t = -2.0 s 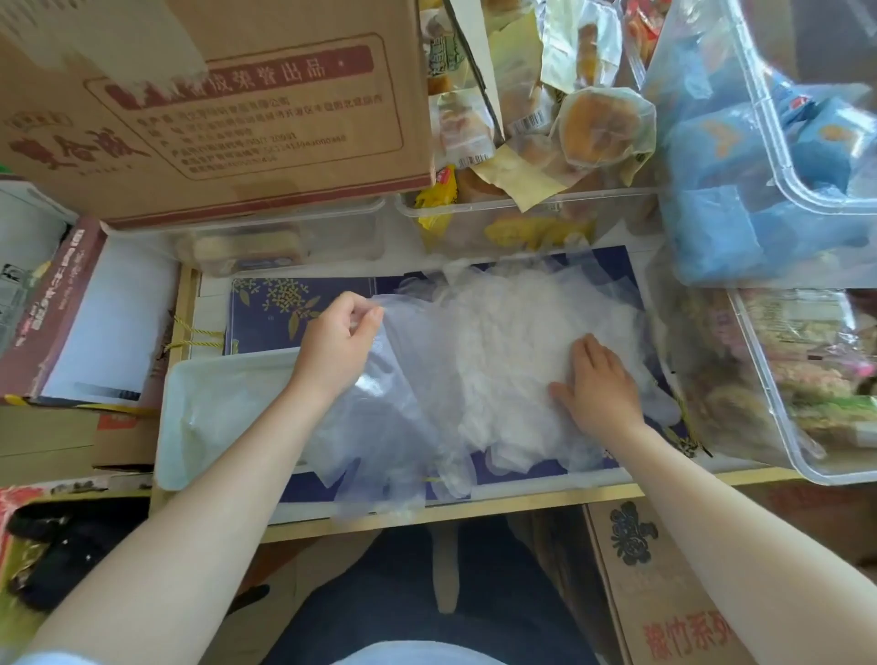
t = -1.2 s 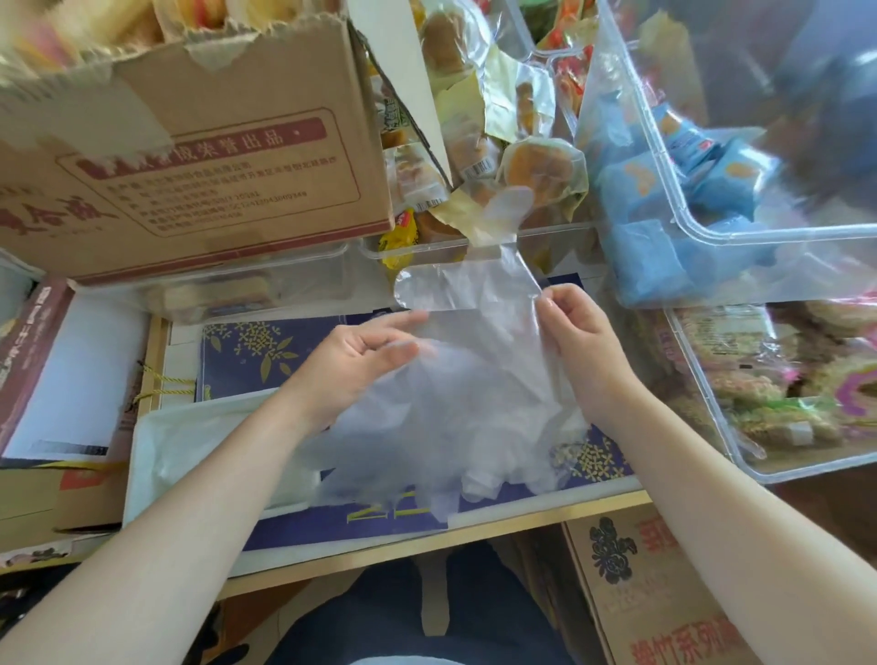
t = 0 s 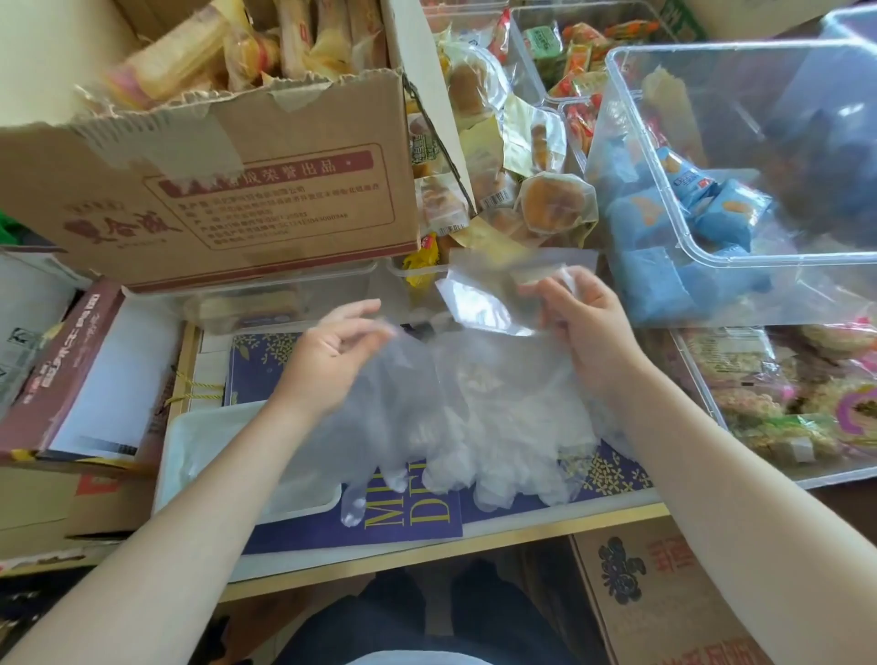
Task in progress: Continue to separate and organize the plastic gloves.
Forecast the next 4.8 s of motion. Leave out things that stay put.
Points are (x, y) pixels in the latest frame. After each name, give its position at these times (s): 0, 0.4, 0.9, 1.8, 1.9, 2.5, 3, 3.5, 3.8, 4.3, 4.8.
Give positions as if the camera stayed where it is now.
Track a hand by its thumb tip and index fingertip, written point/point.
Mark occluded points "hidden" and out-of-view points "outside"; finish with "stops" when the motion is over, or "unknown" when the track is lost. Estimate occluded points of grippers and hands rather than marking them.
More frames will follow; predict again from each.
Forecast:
stack of clear plastic gloves: (363, 418) (339, 379) (447, 376) (480, 353) (478, 353) (430, 347) (412, 438) (403, 448) (406, 445) (413, 430) (320, 412)
clear plastic glove: (521, 322) (501, 302) hidden hidden hidden hidden hidden hidden hidden hidden hidden
clear plastic glove: hidden hidden hidden hidden hidden hidden hidden hidden (521, 404) (493, 272) (429, 278)
left hand: (388, 329)/(402, 332) (329, 272)/(348, 298) (395, 242)/(414, 257) (405, 353)/(412, 357) (404, 366)/(417, 356) (372, 291)/(383, 299) (357, 348)/(350, 369) (392, 369)/(399, 364) (384, 367)/(393, 366) (406, 347)/(422, 339) (332, 324)/(345, 315)
right hand: (535, 280)/(542, 290) (520, 268)/(504, 281) (483, 270)/(497, 289) (527, 265)/(549, 238) (516, 271)/(539, 235) (457, 350)/(459, 331) (468, 441)/(466, 427) (513, 398)/(528, 366) (528, 385)/(528, 389) (513, 298)/(488, 309) (513, 332)/(506, 320)

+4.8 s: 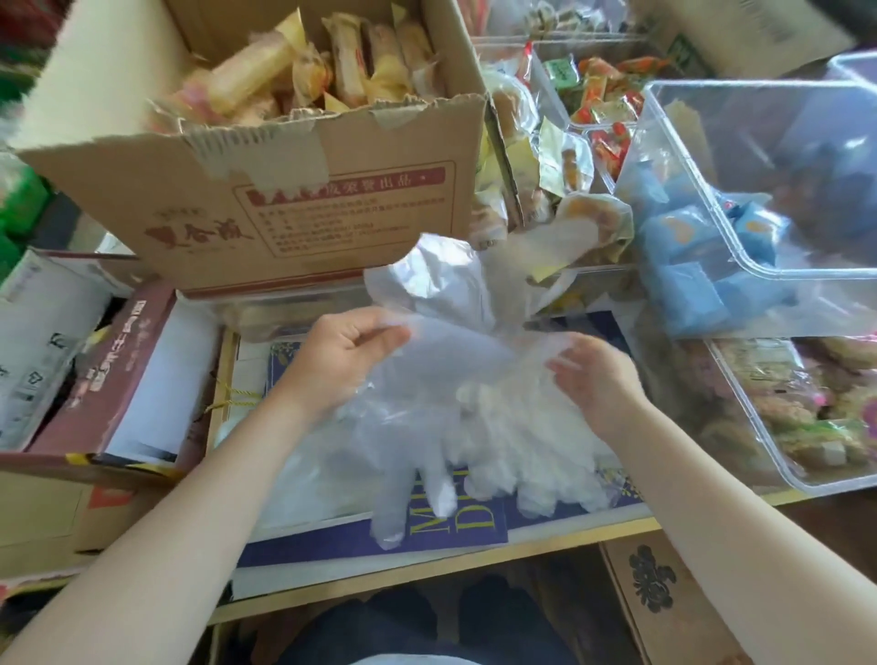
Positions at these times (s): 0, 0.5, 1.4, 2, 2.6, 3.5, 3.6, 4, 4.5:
stack of clear plastic gloves: (404, 411) (320, 425) (409, 412) (416, 373) (425, 390) (504, 400) (496, 402) (503, 420) (498, 424)
clear plastic glove: (480, 288) (431, 360) (456, 337) hidden hidden hidden hidden hidden hidden
left hand: (413, 327)/(429, 318) (391, 342)/(393, 351) (410, 321)/(417, 327) (378, 308)/(397, 311) (408, 321)/(426, 339) (445, 383)/(452, 389) (436, 385)/(450, 391) (445, 417)/(460, 401) (462, 416)/(455, 402)
right hand: (562, 340)/(554, 329) (426, 331)/(433, 328) (411, 351)/(413, 329) (394, 396)/(393, 367) (473, 337)/(468, 318) (537, 372)/(534, 371) (533, 390)/(532, 391) (524, 386)/(520, 392) (521, 380)/(526, 381)

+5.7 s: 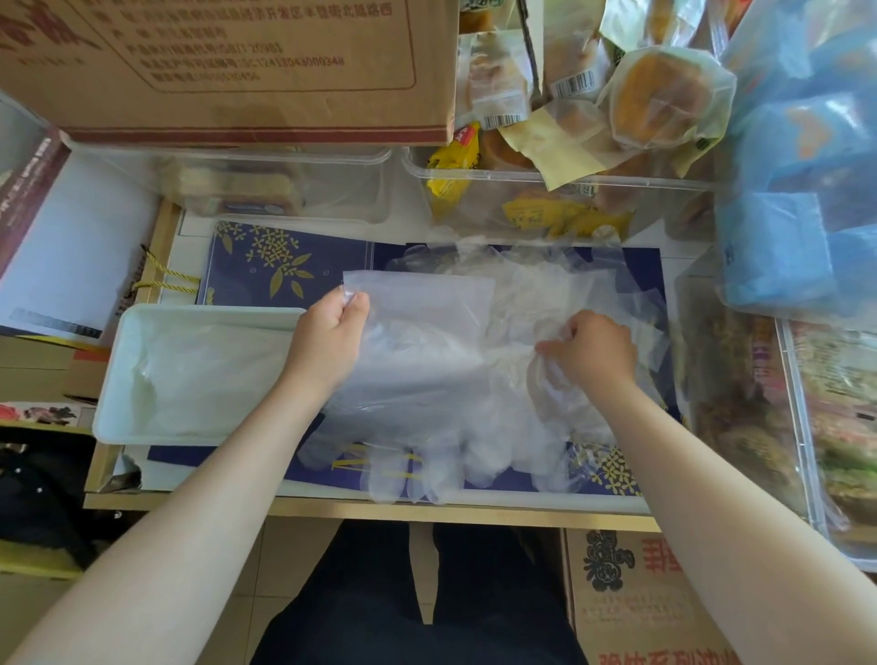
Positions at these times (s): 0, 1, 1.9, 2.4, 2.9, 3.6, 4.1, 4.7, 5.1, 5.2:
stack of clear plastic gloves: (407, 377) (454, 393) (429, 362) (388, 365) (382, 330) (494, 331) (508, 356) (454, 357) (408, 378) (391, 365)
clear plastic glove: (555, 370) (574, 350) (548, 330) (532, 309) (607, 216) (608, 287) (584, 351) (521, 348) (491, 367) hidden
left hand: (358, 292)/(355, 325) (491, 303)/(469, 318) (445, 278)/(442, 298) (393, 274)/(388, 306) (351, 217)/(354, 249) (539, 138)/(559, 156) (559, 199)/(570, 249) (393, 365)/(380, 372) (422, 305)/(439, 293) (392, 288)/(401, 298)
right hand: (539, 339)/(567, 342) (550, 310)/(612, 310) (517, 238)/(514, 189) (600, 196)/(586, 220) (645, 161)/(644, 203) (538, 275)/(524, 280) (560, 241)/(590, 262) (496, 276)/(508, 273) (408, 294)/(439, 291) (434, 273)/(468, 294)

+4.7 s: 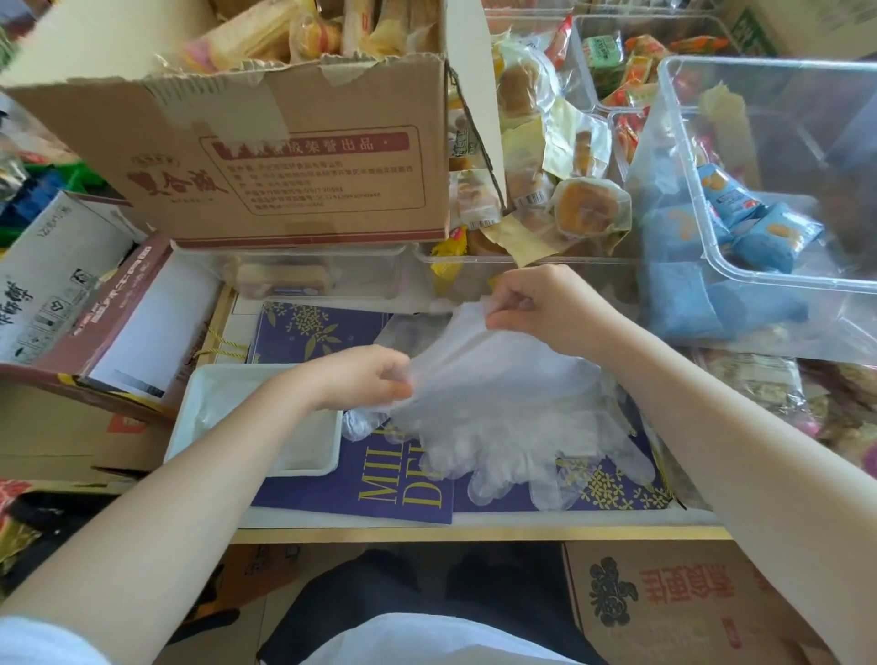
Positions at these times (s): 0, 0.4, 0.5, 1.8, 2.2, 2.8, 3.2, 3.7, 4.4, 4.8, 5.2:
stack of clear plastic gloves: (459, 384) (427, 397) (416, 385) (326, 412) (329, 422) (330, 399) (327, 389) (324, 369) (299, 423) (287, 401) (346, 341)
clear plastic glove: (507, 370) (486, 383) hidden hidden hidden hidden hidden hidden hidden hidden hidden
clear plastic glove: hidden hidden hidden (455, 394) (476, 391) (458, 350) (425, 362) (429, 318) (403, 359) (459, 353) (463, 395)
left hand: (414, 392)/(405, 398) (436, 343)/(447, 335) (414, 333)/(421, 339) (308, 322)/(311, 331) (336, 332)/(342, 334) (397, 345)/(408, 341) (376, 316)/(395, 303) (350, 290)/(368, 272) (336, 313)/(342, 328) (309, 290)/(293, 313) (357, 246)/(350, 277)
right hand: (486, 320)/(493, 317) (427, 334)/(447, 332) (446, 316)/(468, 332) (455, 371)/(468, 376) (486, 380)/(517, 360) (456, 334)/(450, 329) (451, 370)/(446, 365) (520, 325)/(480, 322) (443, 326)/(445, 339) (532, 290)/(513, 308) (488, 286)/(491, 327)

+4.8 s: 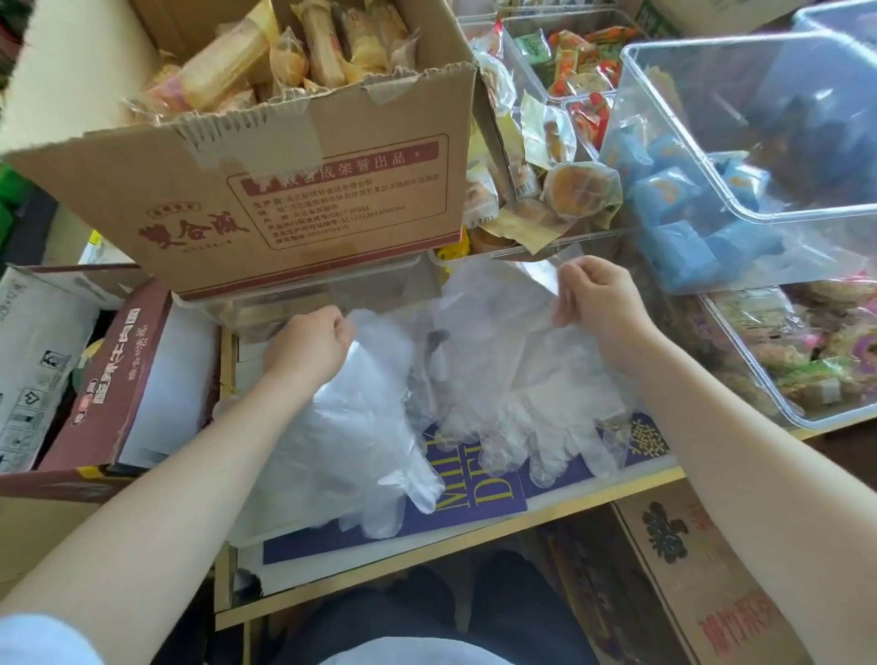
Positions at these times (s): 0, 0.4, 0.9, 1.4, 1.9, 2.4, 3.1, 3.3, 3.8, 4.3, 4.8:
stack of clear plastic gloves: (349, 432) (400, 357) (482, 316) (536, 360) (531, 354) (514, 399) (504, 428) (511, 400) (525, 384) (524, 356) (515, 357)
clear plastic glove: (514, 343) (548, 377) (556, 348) hidden hidden hidden hidden hidden hidden hidden hidden
left hand: (345, 316)/(335, 342) (393, 260)/(392, 292) (481, 269)/(482, 310) (533, 298)/(554, 305) (517, 299)/(534, 295) (490, 328)/(515, 327) (462, 377)/(469, 370) (463, 356)/(477, 345) (476, 382)/(475, 383) (463, 334)/(470, 340) (470, 357)/(472, 340)
right hand: (571, 270)/(562, 289) (548, 271)/(561, 308) (573, 293)/(564, 297) (592, 271)/(576, 286) (589, 244)/(595, 246) (512, 325)/(518, 317) (509, 349)/(536, 310) (533, 365)/(525, 357) (534, 358)/(529, 358) (538, 368)/(533, 360) (544, 362)/(535, 361)

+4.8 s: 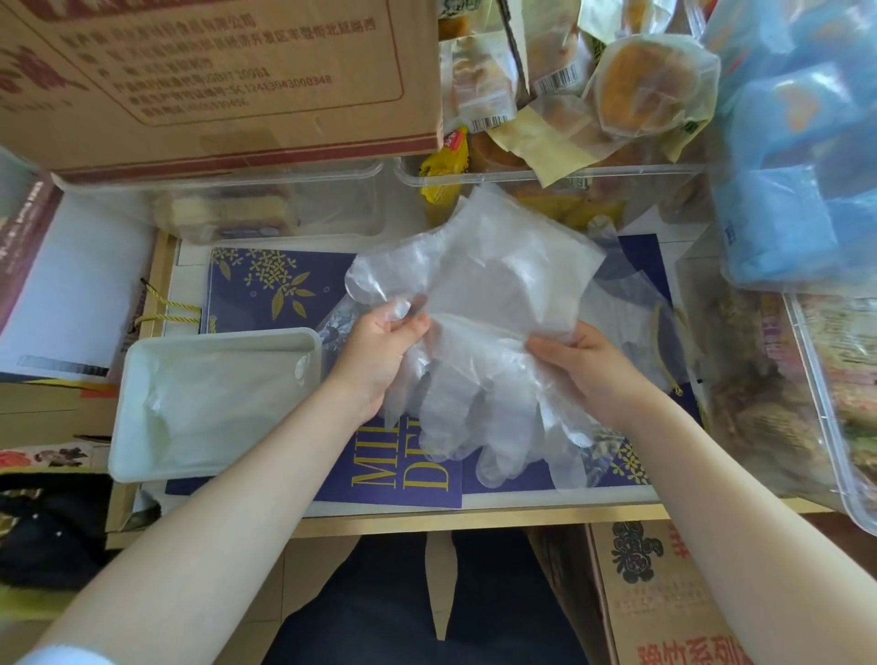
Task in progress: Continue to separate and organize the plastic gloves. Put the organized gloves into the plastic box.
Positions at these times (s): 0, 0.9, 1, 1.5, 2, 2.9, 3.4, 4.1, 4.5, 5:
stack of clear plastic gloves: (486, 329) (453, 364) (450, 367) (455, 367) (421, 407) (250, 400) (256, 402) (226, 403) stops
clear plastic glove: hidden hidden hidden hidden hidden hidden hidden hidden (512, 374) (502, 403)
left hand: (428, 318)/(435, 296) (427, 312)/(427, 297) (431, 323)/(433, 304) (354, 295)/(351, 293) (399, 328)/(400, 337) (201, 390)/(187, 358) (227, 428)/(228, 362) (330, 366)/(331, 375) (484, 345)/(475, 327) (499, 323)/(503, 325)
right hand: (524, 343)/(511, 339) (501, 383)/(496, 384) (494, 366)/(507, 335) (487, 351)/(511, 363) (429, 363)/(444, 373) (295, 367)/(290, 347) (290, 485)/(290, 407) (515, 357)/(561, 315) (567, 351)/(568, 360) (544, 359)/(570, 329)

